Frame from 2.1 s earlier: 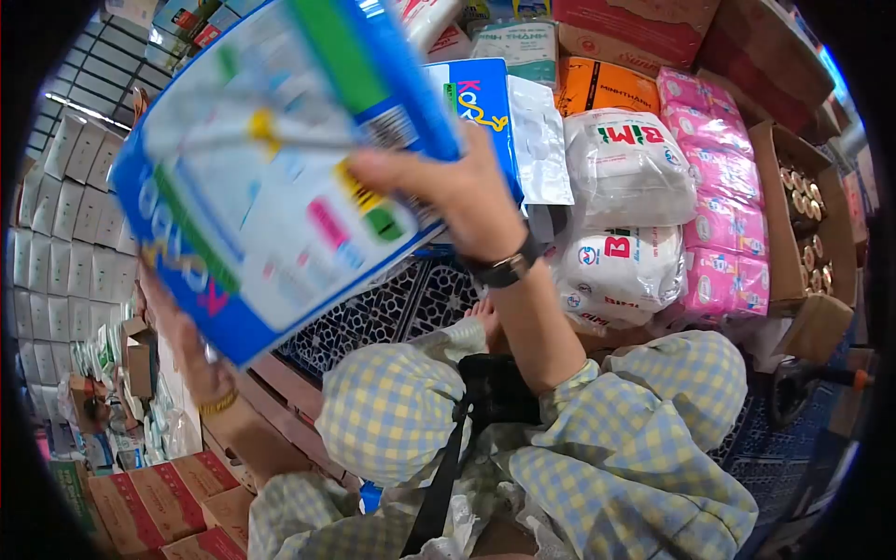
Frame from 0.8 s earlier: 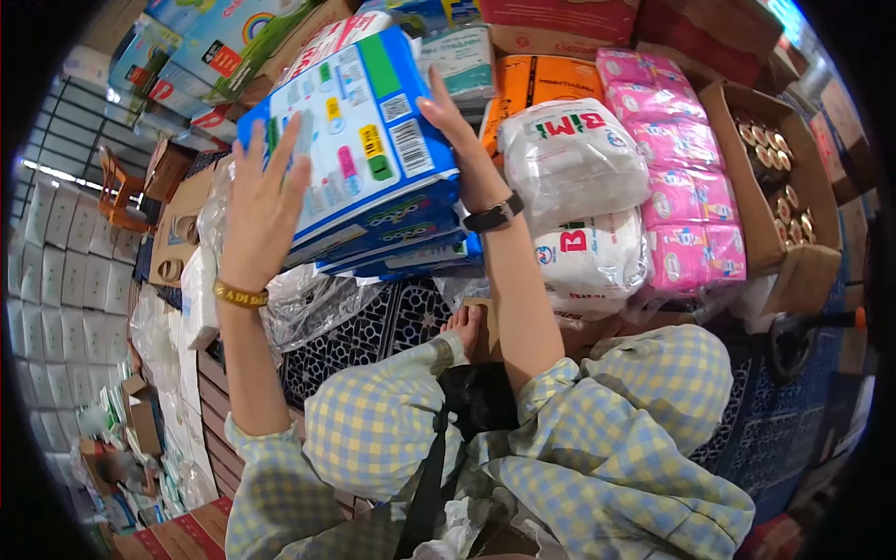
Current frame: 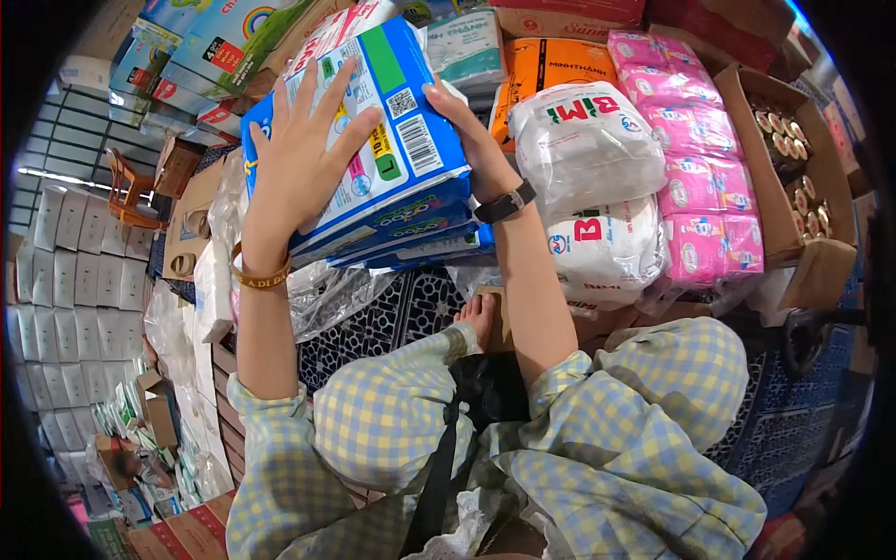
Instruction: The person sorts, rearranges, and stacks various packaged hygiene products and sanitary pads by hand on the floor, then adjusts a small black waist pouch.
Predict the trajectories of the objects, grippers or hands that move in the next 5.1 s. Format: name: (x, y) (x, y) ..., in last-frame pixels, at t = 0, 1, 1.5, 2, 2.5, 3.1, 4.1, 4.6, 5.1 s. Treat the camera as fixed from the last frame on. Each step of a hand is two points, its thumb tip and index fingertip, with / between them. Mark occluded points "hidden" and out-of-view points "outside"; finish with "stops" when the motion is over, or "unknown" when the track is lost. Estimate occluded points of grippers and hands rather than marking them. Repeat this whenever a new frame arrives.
blue Koroo pack: (357, 136) (358, 146) (362, 152) (263, 180) (249, 238) (273, 240) stops
blue Koroo pack: (392, 224) (405, 236) (429, 247) (331, 177) (282, 232) (305, 241) stops
blue Koroo pack: (427, 249) (427, 249) (427, 249) (427, 249) (436, 204) (434, 207) (386, 240) (407, 239) (407, 239)
left hand: (372, 122)/(348, 66) (407, 129)/(374, 65) (357, 168)/(246, 82) (235, 196)/(230, 163) (283, 255)/(263, 240) (387, 189)/(368, 171) (345, 280)/(332, 263) (470, 160)/(484, 166) (515, 158)/(541, 180)
right hand: (432, 87)/(415, 68) (476, 158)/(465, 164) (469, 157)/(466, 160) (374, 176)/(416, 158) (362, 230)/(373, 191) (465, 174)/(495, 166) (410, 246)/(439, 225) (617, 40)/(619, 38) (616, 158)/(602, 166)

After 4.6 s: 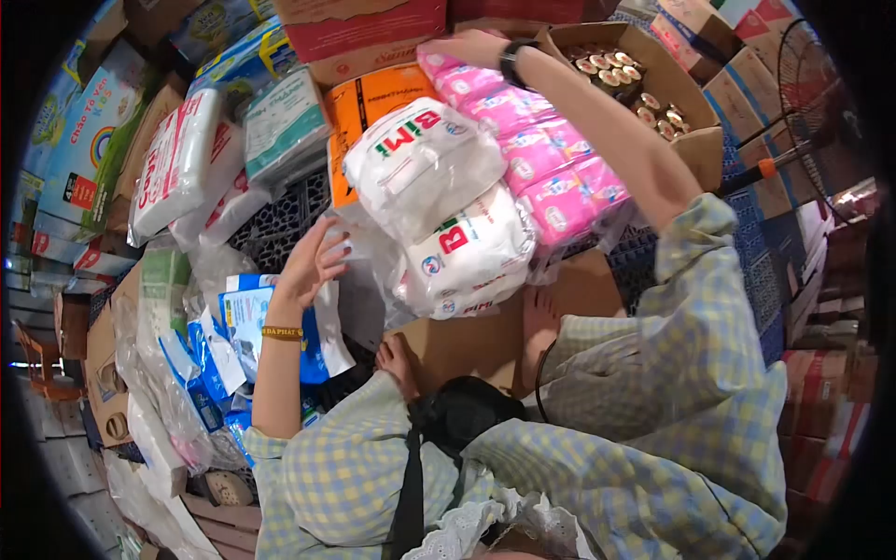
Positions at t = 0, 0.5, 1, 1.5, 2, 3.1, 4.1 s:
pair of white BiMi packs: (437, 200) (425, 199) (442, 209) (419, 247) (235, 209) (231, 226) (231, 226)
bundle of pink sanitary pad packs: (535, 143) (535, 143) (535, 143) (535, 143) (535, 143) (516, 138) (238, 215)
left hand: (321, 225)/(336, 224) (361, 204)/(393, 213) (392, 201)/(418, 223) (397, 240)/(420, 241) (173, 231)/(203, 213) (484, 162)/(471, 187) (88, 332)/(104, 302)
right hand: (420, 56)/(423, 53) (452, 164)/(443, 176) (498, 175)/(483, 185) (483, 208)/(476, 214) (354, 103)/(301, 138) (544, 90)/(529, 107) (297, 198)/(286, 189)

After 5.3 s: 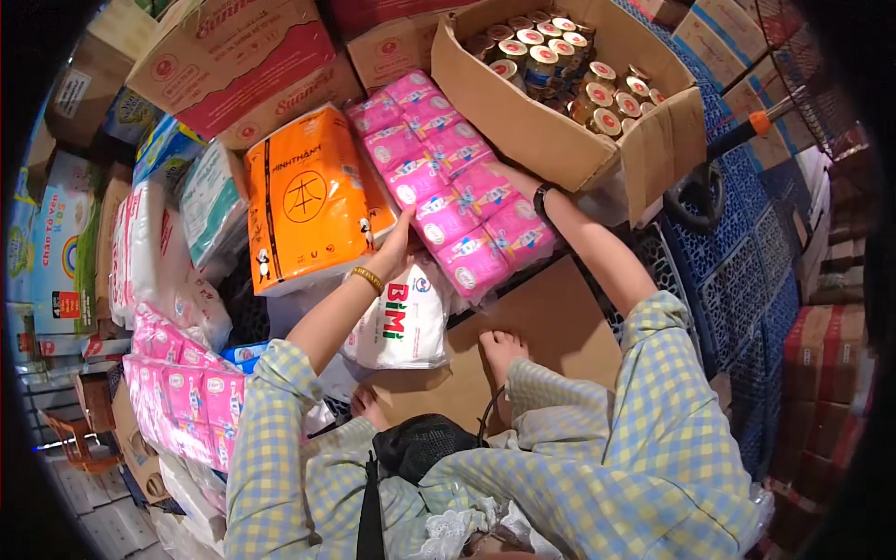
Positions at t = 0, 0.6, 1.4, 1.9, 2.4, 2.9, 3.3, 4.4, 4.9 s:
white BiMi pack: (398, 319) (398, 319) (398, 319) (398, 319) (398, 319) (390, 325) (392, 320) (344, 366) hidden
bundle of pink sanitary pad packs: (451, 182) (346, 284) (187, 466) (204, 477) (193, 466) (199, 467) (190, 396) stops
orange Minh Thanh pack: (308, 196) (308, 196) (308, 196) (308, 196) (308, 196) (308, 196) (308, 196) (308, 196) (289, 229)
left hand: (417, 207)/(432, 224) (293, 232)/(323, 228) (277, 520)/(281, 499) (273, 403)/(266, 388) (207, 471)/(202, 468) (230, 499)/(216, 490) (244, 363)/(224, 340) (318, 388)/(307, 346) (113, 458)/(97, 486)
right hand: (482, 169)/(486, 166) (417, 207)/(421, 217) (211, 515)/(189, 493) (292, 334)/(263, 312) (343, 336)/(301, 336) (388, 306)/(362, 284) (366, 306)/(359, 272) (314, 371)/(323, 336) (296, 206)/(308, 178)

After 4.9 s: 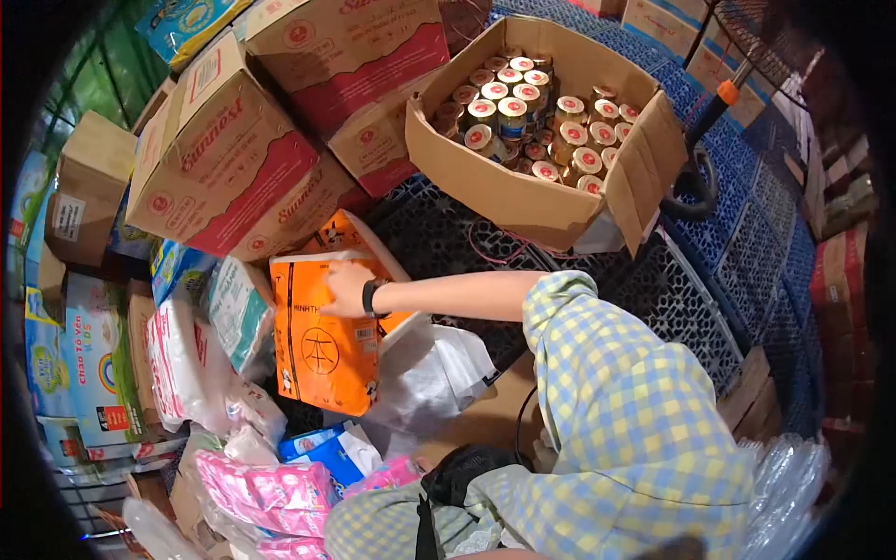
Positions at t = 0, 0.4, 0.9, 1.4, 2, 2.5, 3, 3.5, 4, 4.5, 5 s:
orange Minh Thanh pack: (325, 336) (325, 335) (321, 342) (359, 338) (199, 519) outside stops
orange Minh Thanh pack: (367, 252) (367, 252) (367, 252) (367, 252) (367, 252) (348, 291) (351, 289) (345, 390) outside (224, 541) (224, 541)
bunch of teal and white Minh Thanh packs: (238, 311) (238, 311) (238, 311) (238, 311) (238, 311) (238, 311) (238, 311) (238, 311) (238, 311) (241, 312) (259, 319)
left hand: (204, 557)/outside (271, 504)/(256, 502) (279, 348)/(272, 349) (315, 364)/(339, 365) (232, 543)/(227, 530) (311, 491)/(300, 488) (314, 324)/(328, 331) (294, 446)/(308, 436) outside (223, 364)/(228, 370) (253, 355)/(259, 355)
right hand: (325, 312)/(329, 284) (322, 282)/(324, 245) (343, 262)/(350, 259) (370, 312)/(377, 310) (182, 408)/(187, 434) (327, 289)/(346, 270) (374, 277)/(397, 266) (346, 348)/(362, 345) (227, 434)/(213, 400) (256, 305)/(273, 297) (279, 306)/(280, 307)

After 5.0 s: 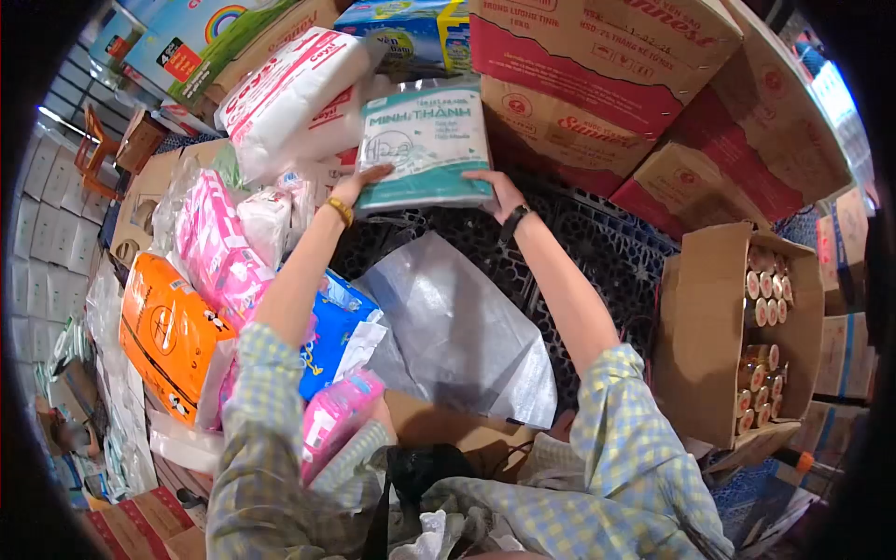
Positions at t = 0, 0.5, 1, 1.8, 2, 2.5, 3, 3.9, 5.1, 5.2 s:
bunch of teal and white Minh Thanh packs: (421, 147) (118, 328) (209, 381) (160, 367) stops
white and red Caysi pack: (291, 91) (291, 91) (291, 91) (297, 106) (342, 114) (538, 319) (515, 320) (505, 359) (593, 277) (610, 276)
white and red Caysi pack: hidden hidden hidden (321, 156) (321, 156) (321, 156) (296, 132) (236, 146) stops
left hand: (383, 171)/(382, 172) (85, 435)/(86, 409) (146, 347)/(116, 333) (238, 131)/(252, 135) (274, 142)/(286, 140) (486, 389)/(469, 315) (338, 173)/(317, 144) (149, 221)/(142, 218) (210, 505)/(213, 505) (239, 518)/(238, 520)
right hand: (467, 173)/(460, 170) (173, 410)/(155, 327) (323, 145)/(363, 110) (345, 92)/(361, 98) (439, 89)/(418, 110) (619, 238)/(617, 222) (571, 287)/(578, 254) (563, 371)/(575, 311) (687, 247)/(686, 235) (695, 239)/(687, 233)

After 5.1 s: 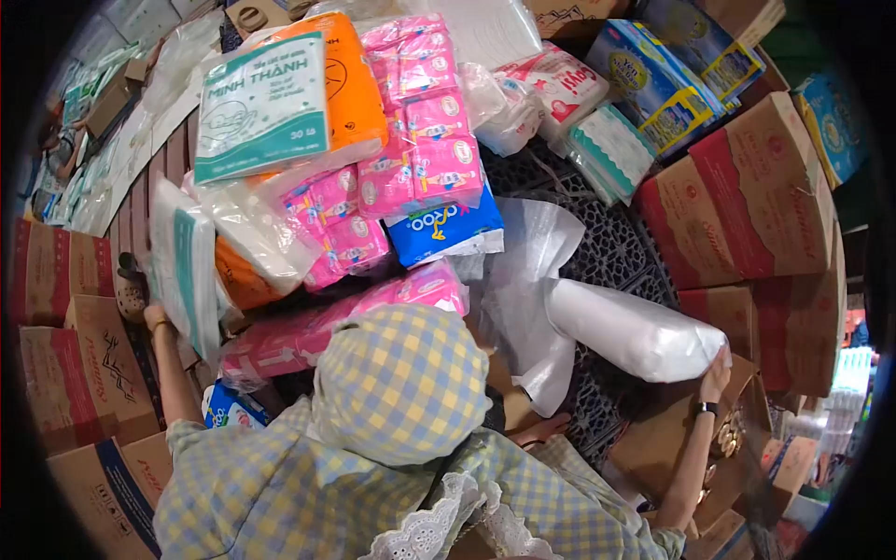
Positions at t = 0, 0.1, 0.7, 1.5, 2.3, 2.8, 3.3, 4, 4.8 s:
bundle of pink sanitary pad packs: (343, 319) (343, 319) (343, 319) (343, 319) (343, 319) (343, 319) (343, 319) (343, 319) (369, 290)
white and red Caysi pack: (637, 332) (645, 341) (614, 368) (650, 367) (630, 366) (638, 366) (634, 357) stops
left hand: (162, 288)/(162, 290) (177, 321)/(173, 322) (351, 177)/(337, 143) (460, 236)/(466, 180) unknown
right hand: (722, 351)/(722, 345) (727, 352)/(721, 346) (648, 303)/(653, 293) (661, 391)/(705, 384) (588, 407)/(623, 377) (579, 385)/(595, 350) (558, 382)/(580, 350) (466, 267)/(462, 225) (445, 305)/(445, 254)

